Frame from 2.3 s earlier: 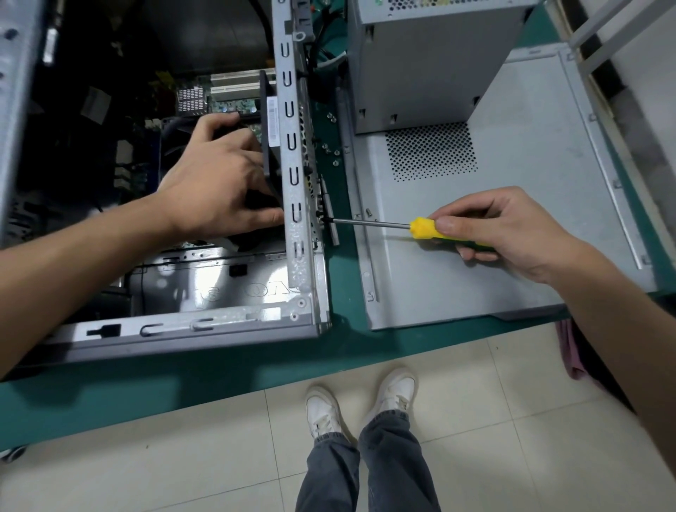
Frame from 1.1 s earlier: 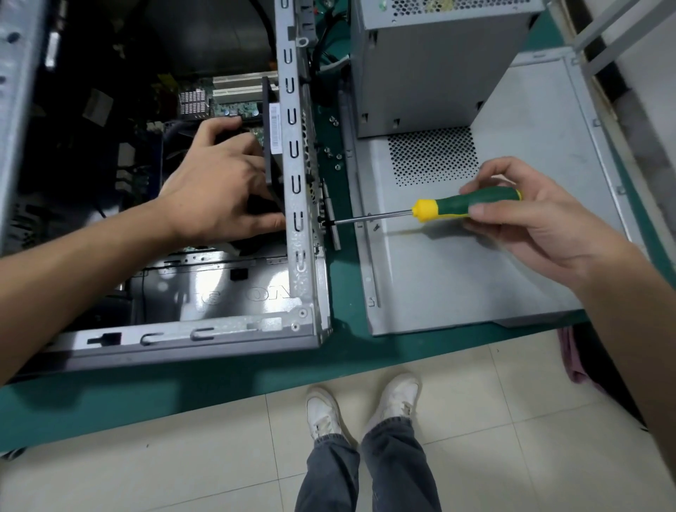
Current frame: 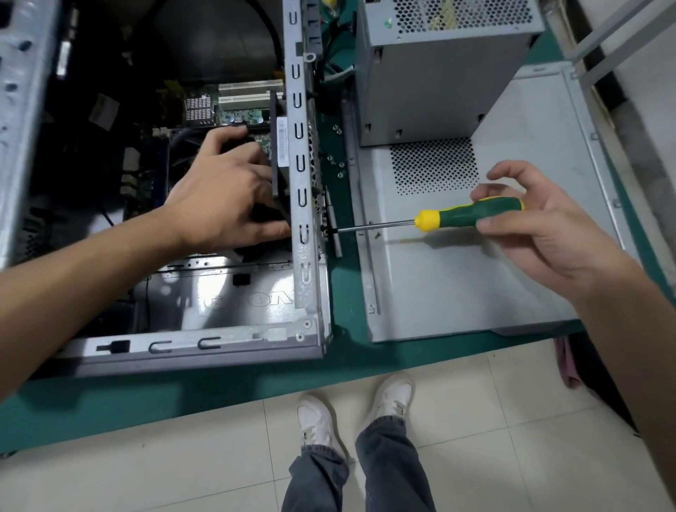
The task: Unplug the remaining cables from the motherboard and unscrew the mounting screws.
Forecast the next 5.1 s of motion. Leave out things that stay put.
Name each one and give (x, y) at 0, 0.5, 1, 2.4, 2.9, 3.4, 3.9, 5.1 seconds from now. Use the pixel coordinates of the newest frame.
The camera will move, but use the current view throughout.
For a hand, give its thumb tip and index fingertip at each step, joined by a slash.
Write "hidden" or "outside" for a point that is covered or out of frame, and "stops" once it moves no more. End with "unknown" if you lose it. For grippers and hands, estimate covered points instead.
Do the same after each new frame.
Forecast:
green and yellow screwdriver: (427, 221) (425, 226) (426, 224) (426, 221) (428, 222) (428, 220) (428, 224) (410, 212)
right hand: (476, 212)/(481, 186) (470, 198)/(469, 210) (472, 195)/(475, 200) (480, 194)/(473, 196) (480, 212)/(479, 190) (476, 212)/(481, 184) (477, 196)/(473, 193) (456, 225)/(428, 233)

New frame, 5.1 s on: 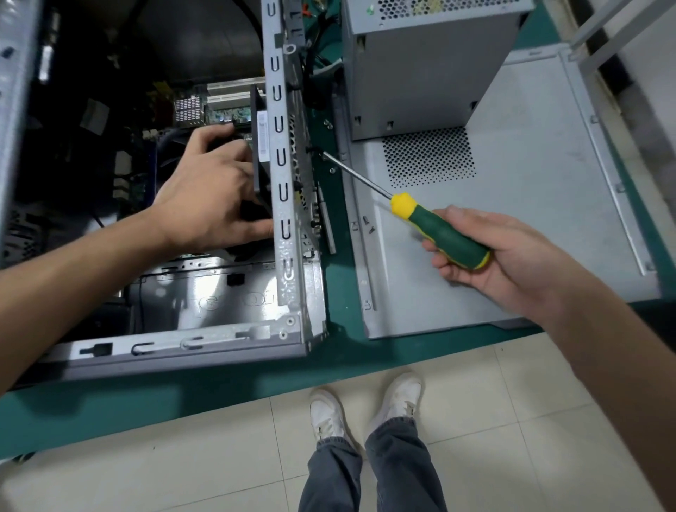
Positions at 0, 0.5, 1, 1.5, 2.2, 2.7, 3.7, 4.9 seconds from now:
green and yellow screwdriver: (402, 205) (367, 200) (351, 199) (339, 200) (416, 193) outside (250, 51) hidden
black case fan with white label: (260, 156) (261, 157) (265, 156) (264, 157) (269, 159) (274, 166) (207, 155) hidden
left hand: (285, 210)/(266, 202) (285, 214)/(268, 203) (280, 215)/(263, 201) (280, 215)/(264, 203) (281, 217)/(268, 211) (278, 221)/(258, 220) (58, 150)/(82, 142) unknown
right hand: (450, 215)/(422, 226) (339, 229)/(344, 234) (327, 224)/(331, 236) (328, 216)/(332, 231) (393, 212)/(392, 213) (243, 18)/(297, 42) (246, 65)/(275, 55) unknown

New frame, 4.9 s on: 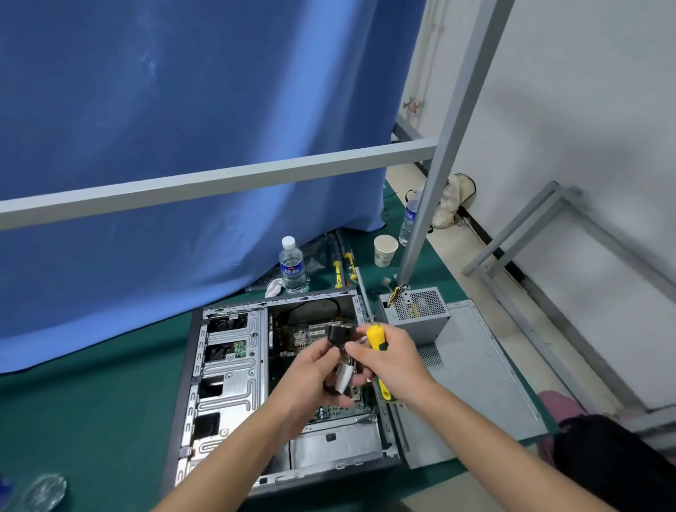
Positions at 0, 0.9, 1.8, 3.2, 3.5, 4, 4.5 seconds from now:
green and yellow screwdriver: (375, 335) (433, 288) (325, 341) (248, 338) (248, 337) (248, 336) (283, 311)
short cable with black plug and white label: (342, 359) (411, 304) stops
left hand: (340, 349)/(356, 354) (376, 365)/(367, 313) (327, 373)/(325, 373) (244, 354)/(237, 354) (245, 353)/(236, 357) (245, 350)/(236, 353) (296, 323)/(303, 327)
right hand: (348, 345)/(355, 335) (414, 298)/(425, 292) (320, 338)/(323, 331) (355, 348)/(362, 316) (355, 347)/(361, 314) (355, 348)/(361, 315) (349, 351)/(353, 327)

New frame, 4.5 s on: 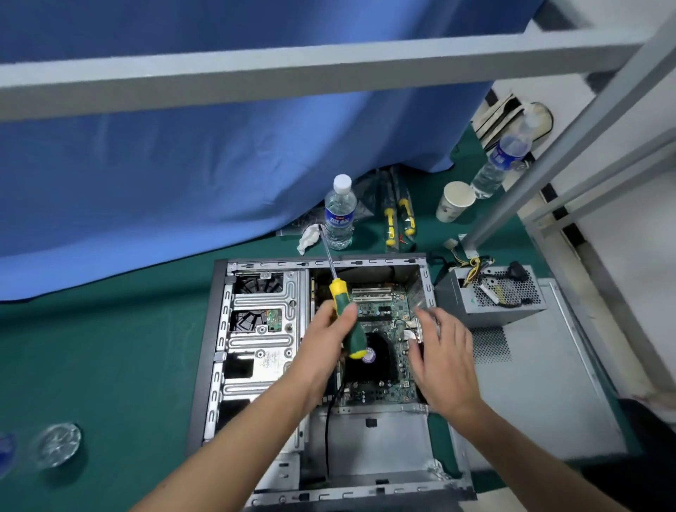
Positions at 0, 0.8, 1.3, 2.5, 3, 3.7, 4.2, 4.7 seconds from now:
green and yellow screwdriver: (339, 289) (272, 295) (263, 295) stops
left hand: (356, 307)/(364, 313) (278, 310)/(265, 308) (320, 303)/(315, 272) (323, 303)/(316, 265) stops
right hand: (414, 342)/(422, 311) (403, 309)/(398, 309) (407, 310)/(396, 315) (394, 321)/(396, 321) (394, 333)/(384, 315) (392, 319)/(382, 314) (391, 316)/(381, 313) (396, 326)/(391, 319)

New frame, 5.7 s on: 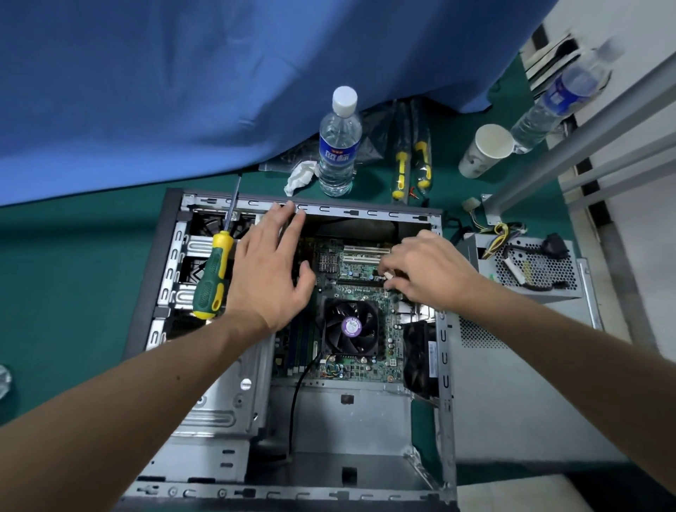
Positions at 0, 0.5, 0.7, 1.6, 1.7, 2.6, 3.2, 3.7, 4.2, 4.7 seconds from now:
right hand: (377, 285)/(380, 273) (385, 278)/(390, 276) (381, 278)/(391, 276) (369, 257)/(390, 252) (376, 249)/(398, 248) (380, 244)/(392, 251) (377, 243)/(391, 249) (379, 244)/(390, 250) (374, 241)/(382, 251) (376, 242)/(385, 252)

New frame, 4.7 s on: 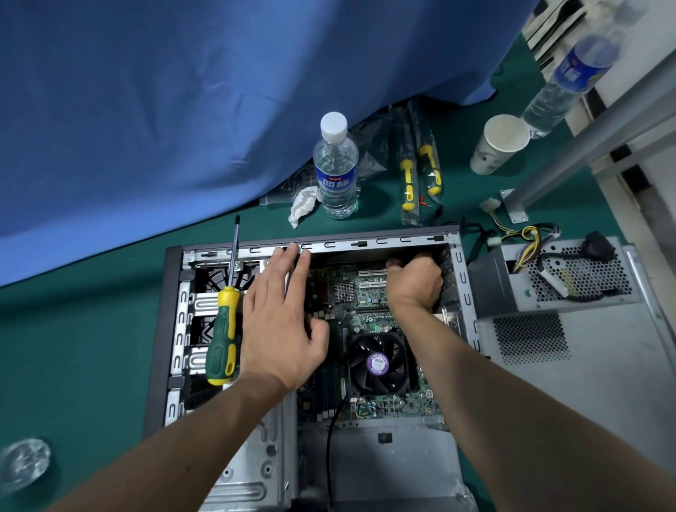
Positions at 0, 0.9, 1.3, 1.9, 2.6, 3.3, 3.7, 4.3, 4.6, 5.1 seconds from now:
black cable with orange connector: (396, 259) (397, 260) (397, 259) (396, 259) (398, 258) (414, 275) stops
left hand: (314, 318)/(302, 254) (315, 316)/(302, 253) (315, 316)/(302, 254) (316, 315)/(302, 253) (316, 314)/(302, 253) (316, 315)/(302, 253) (315, 315)/(303, 255) (337, 296)/(327, 282) (328, 279)/(316, 269) (324, 276)/(312, 270)
right hand: (392, 263)/(403, 272) (395, 264)/(403, 273) (398, 263)/(405, 272) (390, 263)/(403, 273) (403, 260)/(407, 269) (445, 220)/(437, 212) (418, 207)/(425, 240) (420, 205)/(429, 239) stops

